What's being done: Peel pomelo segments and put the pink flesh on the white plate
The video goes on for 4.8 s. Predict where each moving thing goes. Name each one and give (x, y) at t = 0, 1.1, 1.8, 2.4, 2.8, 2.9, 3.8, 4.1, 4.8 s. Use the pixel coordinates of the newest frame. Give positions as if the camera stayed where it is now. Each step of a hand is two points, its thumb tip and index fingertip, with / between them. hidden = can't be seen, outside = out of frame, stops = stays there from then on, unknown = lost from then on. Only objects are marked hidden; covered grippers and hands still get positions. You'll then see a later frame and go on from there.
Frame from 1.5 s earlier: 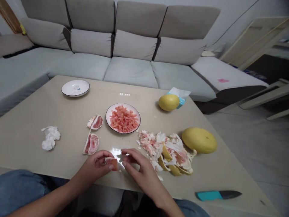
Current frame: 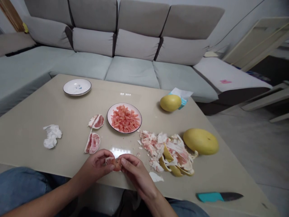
small pink pomelo segment: (115, 163) (110, 163) (112, 160) (113, 159) (114, 163) (115, 163) (116, 167) (108, 154) (116, 164)
left hand: (116, 165)/(114, 160) (113, 161)/(112, 159) (115, 163)/(114, 159) (115, 163)/(111, 160) (116, 169)/(109, 165) (117, 169)/(110, 165) (115, 167)/(111, 168) (107, 154)/(108, 150) (113, 162)/(112, 163)
right hand: (121, 160)/(118, 159) (132, 128)/(130, 125) (126, 165)/(121, 158) (117, 166)/(115, 165) (120, 167)/(117, 169) (121, 169)/(118, 171) (122, 174)/(120, 176) (126, 164)/(123, 165) (123, 165)/(122, 172)

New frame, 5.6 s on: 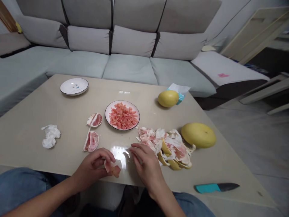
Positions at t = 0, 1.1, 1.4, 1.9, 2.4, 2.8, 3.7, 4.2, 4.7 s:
small pink pomelo segment: (113, 170) (113, 175) (113, 177) (111, 177) (111, 177) (110, 177) (112, 174) (107, 165) (109, 167)
left hand: (112, 171)/(110, 164) (117, 170)/(116, 171) (117, 170)/(117, 172) (115, 171)/(115, 172) (117, 174)/(115, 174) (116, 177)/(116, 176) (116, 172)/(115, 173) (108, 155)/(109, 159) (110, 155)/(115, 154)
right hand: (135, 152)/(129, 150) (122, 172)/(118, 175) (123, 174)/(121, 178) (120, 172)/(117, 174) (121, 177)/(116, 181) (121, 181)/(120, 188) (118, 173)/(114, 175) (128, 155)/(125, 155) (129, 154)/(127, 158)

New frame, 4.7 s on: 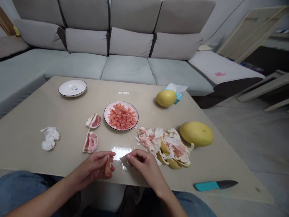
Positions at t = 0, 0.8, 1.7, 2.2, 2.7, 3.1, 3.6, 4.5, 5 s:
left hand: (109, 156)/(114, 154) (109, 156)/(112, 157) (114, 165)/(115, 164) (114, 166)/(115, 165) (113, 166)/(115, 162) (115, 172)/(118, 164) (114, 170)/(118, 166) (114, 163)/(113, 161) (112, 167)/(116, 166)
right hand: (128, 154)/(126, 158) (138, 153)/(133, 144) (119, 170)/(114, 171) (119, 171)/(115, 174) (117, 170)/(115, 174) (117, 169)/(113, 171) (118, 170)/(115, 173) (114, 169)/(111, 167) (117, 168)/(115, 171)

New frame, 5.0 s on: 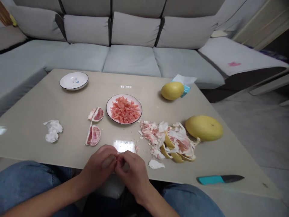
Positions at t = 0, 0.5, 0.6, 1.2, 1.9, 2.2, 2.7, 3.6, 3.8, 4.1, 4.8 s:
small pink pomelo segment: (116, 160) (116, 159) (116, 158) (117, 158) (116, 154) (117, 149) (119, 152) (115, 160) (115, 157) (114, 154) (111, 151)
left hand: (115, 160)/(119, 159) (113, 159)/(118, 160) (113, 158)/(117, 159) (114, 159)/(120, 158) (112, 153)/(118, 153) (108, 149)/(112, 149) (113, 148)/(113, 147) (113, 159)/(114, 155) (114, 154)/(114, 151) (113, 150)/(113, 149) (110, 147)/(113, 147)
right hand: (120, 161)/(118, 164) (119, 160)/(115, 159) (118, 159)/(114, 157) (120, 158)/(115, 159) (120, 152)/(117, 154) (131, 145)/(128, 146) (128, 143)/(127, 147) (131, 144)/(131, 148) (136, 143)/(135, 140) (145, 142)/(139, 138) (133, 148)/(130, 138)

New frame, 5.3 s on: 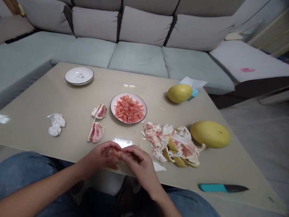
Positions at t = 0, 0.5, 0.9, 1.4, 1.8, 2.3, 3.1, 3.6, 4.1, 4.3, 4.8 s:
small pink pomelo segment: (115, 154) (113, 154) (114, 154) (116, 154) (113, 146) (114, 146) (115, 150) (118, 153) (118, 153) (117, 151) (115, 153)
left hand: (119, 156)/(120, 150) (119, 161)/(117, 155) (118, 161)/(117, 156) (118, 159)/(118, 153) (114, 145)/(115, 146) (113, 146)/(114, 146) (118, 154)/(115, 149) (118, 156)/(117, 152) (119, 156)/(120, 150) (118, 155)/(117, 149) (119, 159)/(118, 154)
right hand: (121, 154)/(119, 153) (119, 159)/(117, 156) (122, 154)/(119, 154) (128, 150)/(122, 153) (137, 130)/(133, 130) (143, 112)/(137, 108) (122, 152)/(118, 152) (125, 156)/(121, 158) (125, 157)/(121, 159) (129, 150)/(125, 151) (120, 160)/(118, 155)

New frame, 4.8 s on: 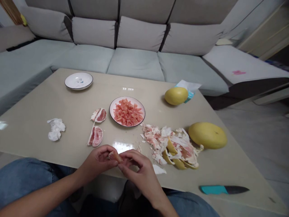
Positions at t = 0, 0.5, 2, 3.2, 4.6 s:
small pink pomelo segment: (115, 157) (115, 158) (115, 157) (117, 158) (139, 117)
left hand: (119, 163)/(118, 157) (119, 165)/(117, 161) (115, 160)/(115, 155) (116, 160)/(117, 158) (115, 149)/(115, 152)
right hand: (120, 164)/(117, 158) (118, 164)/(117, 161) (121, 159)/(118, 158) (121, 154)/(118, 148) (140, 119)/(136, 114)

